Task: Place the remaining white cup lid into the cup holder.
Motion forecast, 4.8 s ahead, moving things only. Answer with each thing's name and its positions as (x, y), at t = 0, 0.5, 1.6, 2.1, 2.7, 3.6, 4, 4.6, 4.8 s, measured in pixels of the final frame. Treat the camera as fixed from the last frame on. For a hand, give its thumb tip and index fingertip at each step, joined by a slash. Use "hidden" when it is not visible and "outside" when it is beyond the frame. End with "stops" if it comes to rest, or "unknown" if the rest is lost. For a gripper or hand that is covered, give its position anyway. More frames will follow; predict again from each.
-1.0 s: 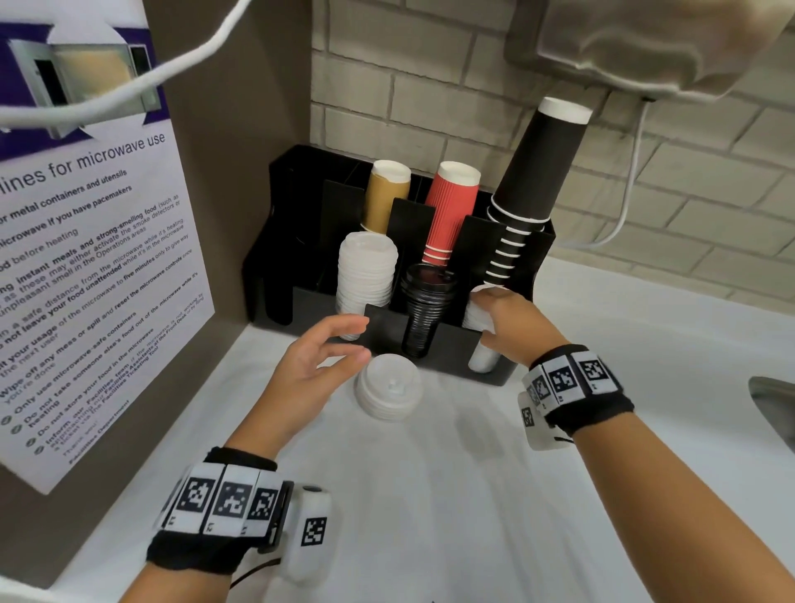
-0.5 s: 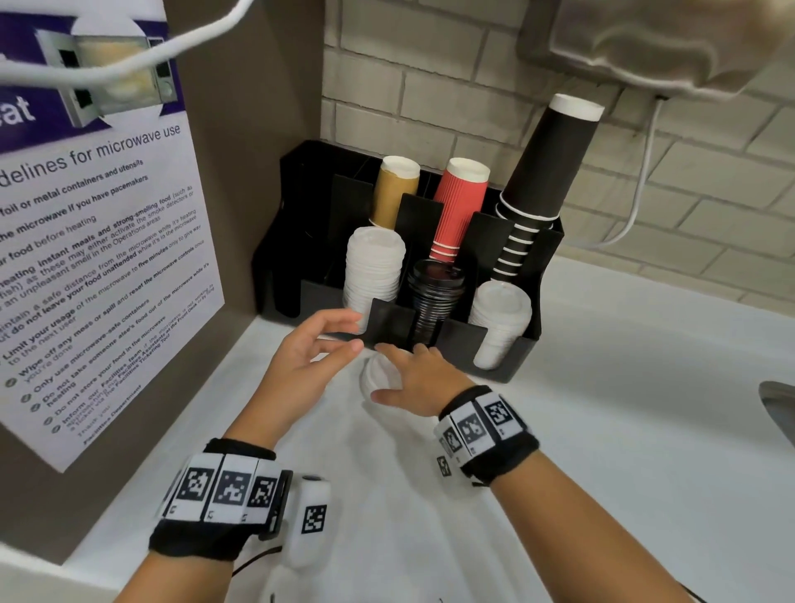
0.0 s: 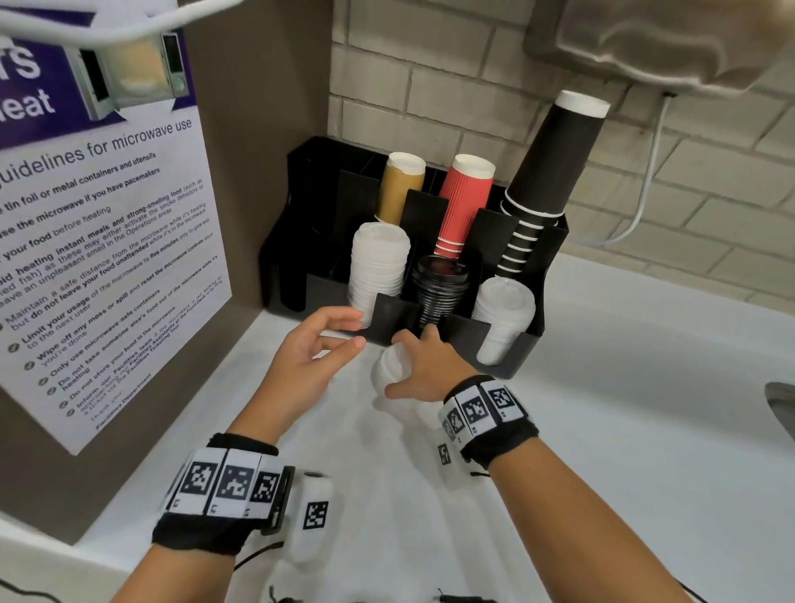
small stack of white cup lids: (394, 368) (428, 348) (496, 290) (510, 275) (496, 293) (512, 293) stops
small stack of white cup lids: (409, 374) (409, 374) (409, 374) (409, 374) (409, 374) (409, 374) (411, 377) (463, 324) (463, 317)
left hand: (359, 340)/(362, 316) (432, 396)/(412, 307) (390, 366)/(379, 305) (368, 338)/(368, 314) (366, 331)/(367, 309) (393, 334)/(391, 310) (387, 338)/(390, 313) (435, 395)/(425, 311) (439, 394)/(427, 308)
right hand: (383, 394)/(394, 344) (394, 370)/(404, 309) (471, 297)/(500, 253) (498, 296)/(500, 252) (479, 305)/(487, 270) (388, 389)/(394, 341) (385, 421)/(386, 365) (418, 368)/(421, 308) (415, 365)/(421, 308)

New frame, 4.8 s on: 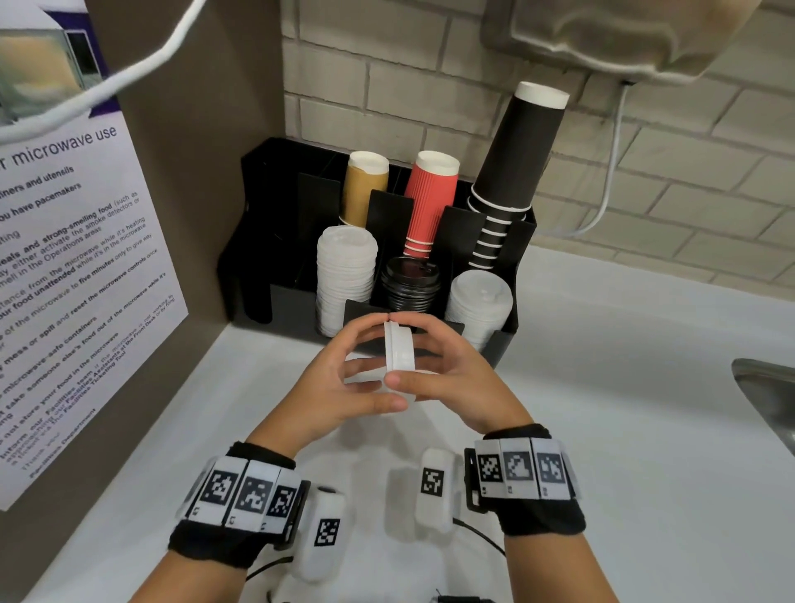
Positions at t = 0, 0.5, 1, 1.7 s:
small stack of white cup lids: (399, 354) (507, 262) (466, 289) hidden
left hand: (410, 406)/(395, 315) (343, 352)/(341, 313) (343, 357)/(343, 322) (377, 349)/(383, 320)
right hand: (384, 378)/(388, 316) (490, 269)/(500, 230) (452, 289)/(460, 262) (454, 291)/(462, 261)

